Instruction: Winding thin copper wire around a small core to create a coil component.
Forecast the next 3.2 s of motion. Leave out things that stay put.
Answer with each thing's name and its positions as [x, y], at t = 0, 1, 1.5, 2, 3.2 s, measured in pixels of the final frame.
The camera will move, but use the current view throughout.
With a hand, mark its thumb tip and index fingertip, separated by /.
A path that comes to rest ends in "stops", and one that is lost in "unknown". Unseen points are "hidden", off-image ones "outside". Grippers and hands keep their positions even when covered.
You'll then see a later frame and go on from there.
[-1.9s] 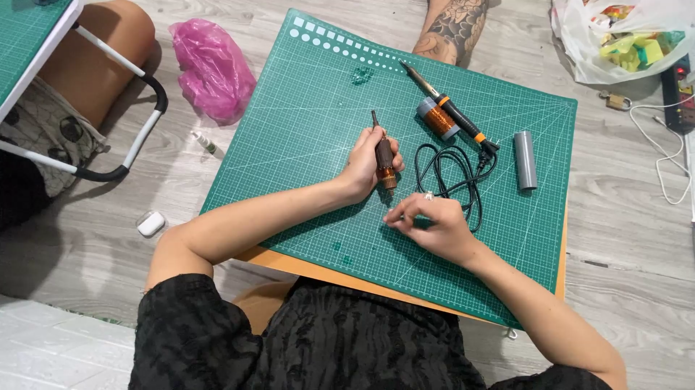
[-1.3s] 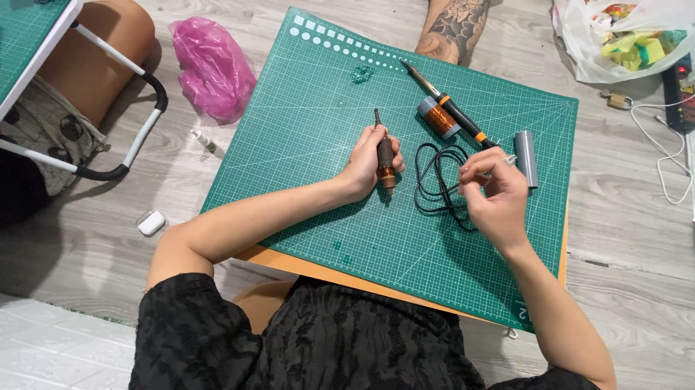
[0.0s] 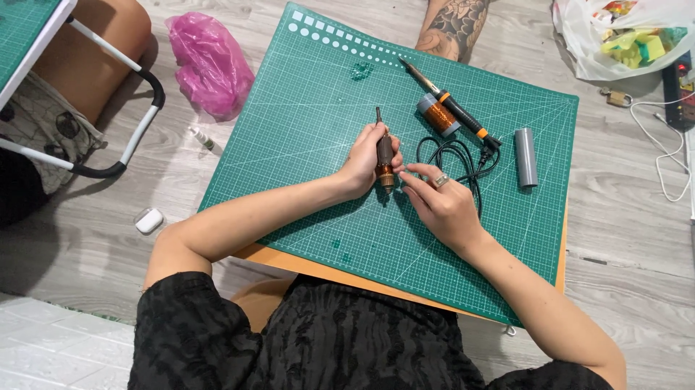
right hand: [407, 183]/[402, 174] [452, 169]/[437, 174] [434, 186]/[407, 172] [410, 184]/[402, 187] [409, 183]/[400, 171]

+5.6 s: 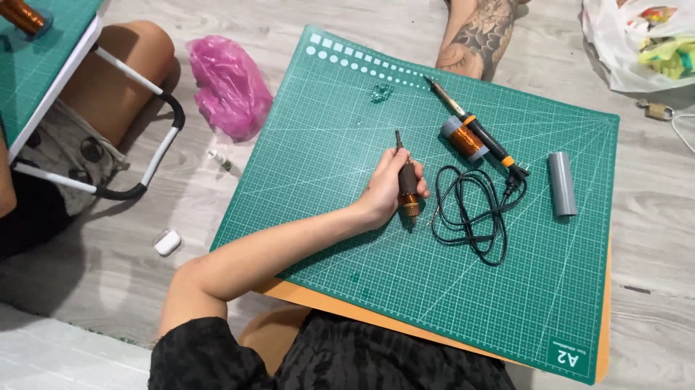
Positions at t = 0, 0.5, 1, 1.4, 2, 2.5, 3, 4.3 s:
screwdriver wound with copper wire: [406, 182] [410, 181] [405, 182] [419, 196] [424, 196] [425, 195] [438, 223] [444, 239]
left hand: [399, 151]/[406, 157] [403, 149]/[410, 155] [401, 151]/[409, 157] [424, 172]/[431, 178] [429, 183]/[435, 191] [433, 195]/[438, 198] [448, 237]/[452, 215] [451, 255]/[456, 232]

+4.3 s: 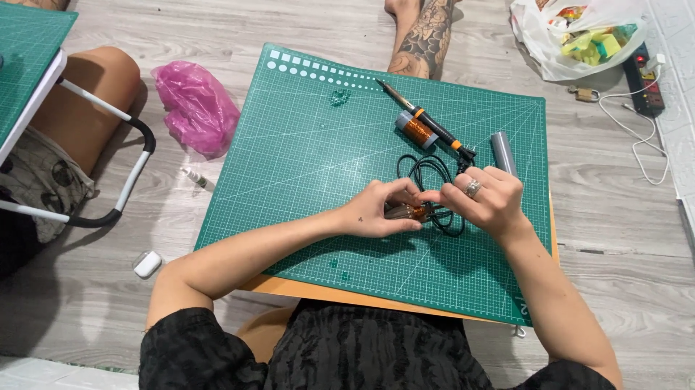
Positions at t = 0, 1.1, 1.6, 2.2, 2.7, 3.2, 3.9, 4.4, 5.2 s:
screwdriver wound with copper wire: [409, 211] [400, 180] [410, 212] [410, 209] [396, 175] [403, 183] [408, 204] [408, 199] [397, 180]
left hand: [418, 225]/[420, 203] [407, 186]/[401, 165] [414, 222]/[419, 185] [417, 220]/[421, 200] [405, 177]/[400, 168] [409, 188]/[403, 173] [415, 211]/[411, 199] [417, 209]/[416, 184] [405, 185]/[406, 170]
right hand: [424, 187]/[454, 193] [435, 178]/[420, 187] [425, 184]/[424, 183] [432, 184]/[446, 184] [433, 179]/[422, 187] [433, 183]/[421, 192] [431, 177]/[435, 179] [432, 177]/[437, 177] [426, 181]/[428, 185]

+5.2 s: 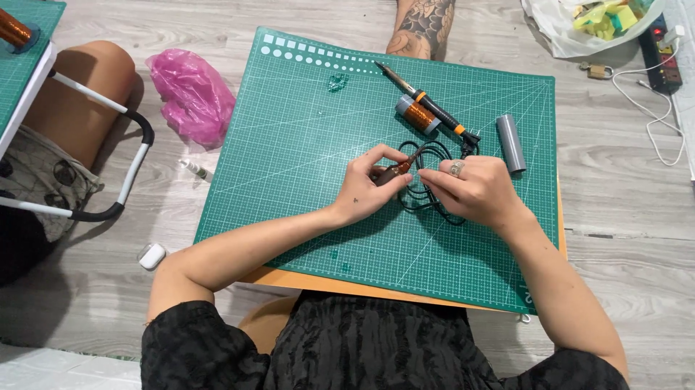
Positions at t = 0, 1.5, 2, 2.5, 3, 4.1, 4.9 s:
screwdriver wound with copper wire: [397, 170] [410, 204] [405, 194] [401, 181] [393, 176] [408, 180] [410, 174]
left hand: [406, 175]/[406, 159] [421, 217]/[423, 195] [419, 205]/[419, 187] [416, 188]/[417, 177] [410, 175]/[410, 170] [416, 192]/[407, 173] [413, 174]/[407, 166]
right hand: [427, 171]/[429, 175] [424, 184]/[455, 186] [425, 182]/[450, 186] [431, 179]/[439, 181] [432, 167]/[429, 177] [429, 172]/[433, 175] [436, 165]/[431, 156]

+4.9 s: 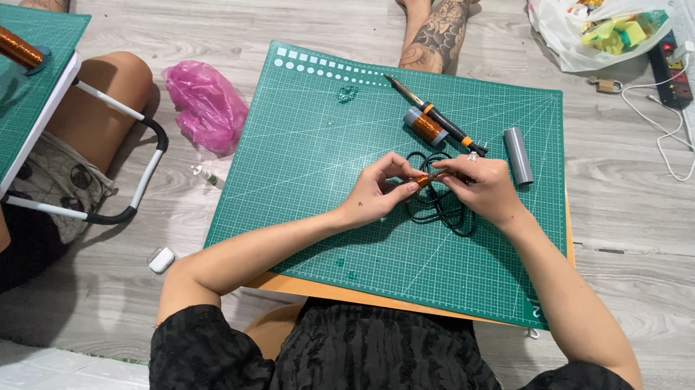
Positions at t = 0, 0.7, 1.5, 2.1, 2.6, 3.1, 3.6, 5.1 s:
screwdriver wound with copper wire: [416, 183] [412, 189] [415, 183] [403, 173] [407, 181] stops
left hand: [418, 183]/[413, 175] [426, 200]/[425, 180] [415, 182]/[422, 173] [413, 178]/[411, 162] [418, 193]/[416, 167] [418, 188]/[418, 169] [416, 185]/[419, 169] [418, 191]/[419, 172]
right hand: [442, 175]/[437, 166] [441, 173]/[439, 172] [433, 183]/[431, 168] [424, 180]/[418, 177] [425, 184]/[421, 183] [427, 184]/[423, 184] [429, 184]/[425, 182] [424, 180]/[419, 169]

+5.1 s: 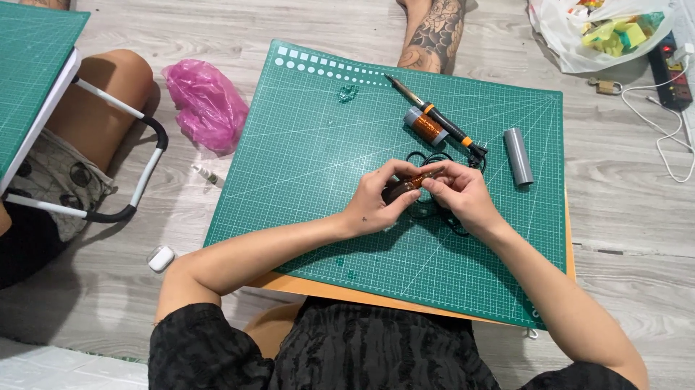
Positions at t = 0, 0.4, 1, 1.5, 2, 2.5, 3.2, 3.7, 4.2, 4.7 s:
left hand: [419, 192]/[420, 173] [419, 190]/[416, 171] [419, 187]/[417, 168] [419, 188]/[420, 171] [414, 179]/[414, 165] [413, 177]/[414, 165] [412, 181]/[415, 167] [419, 194]/[418, 172] stops

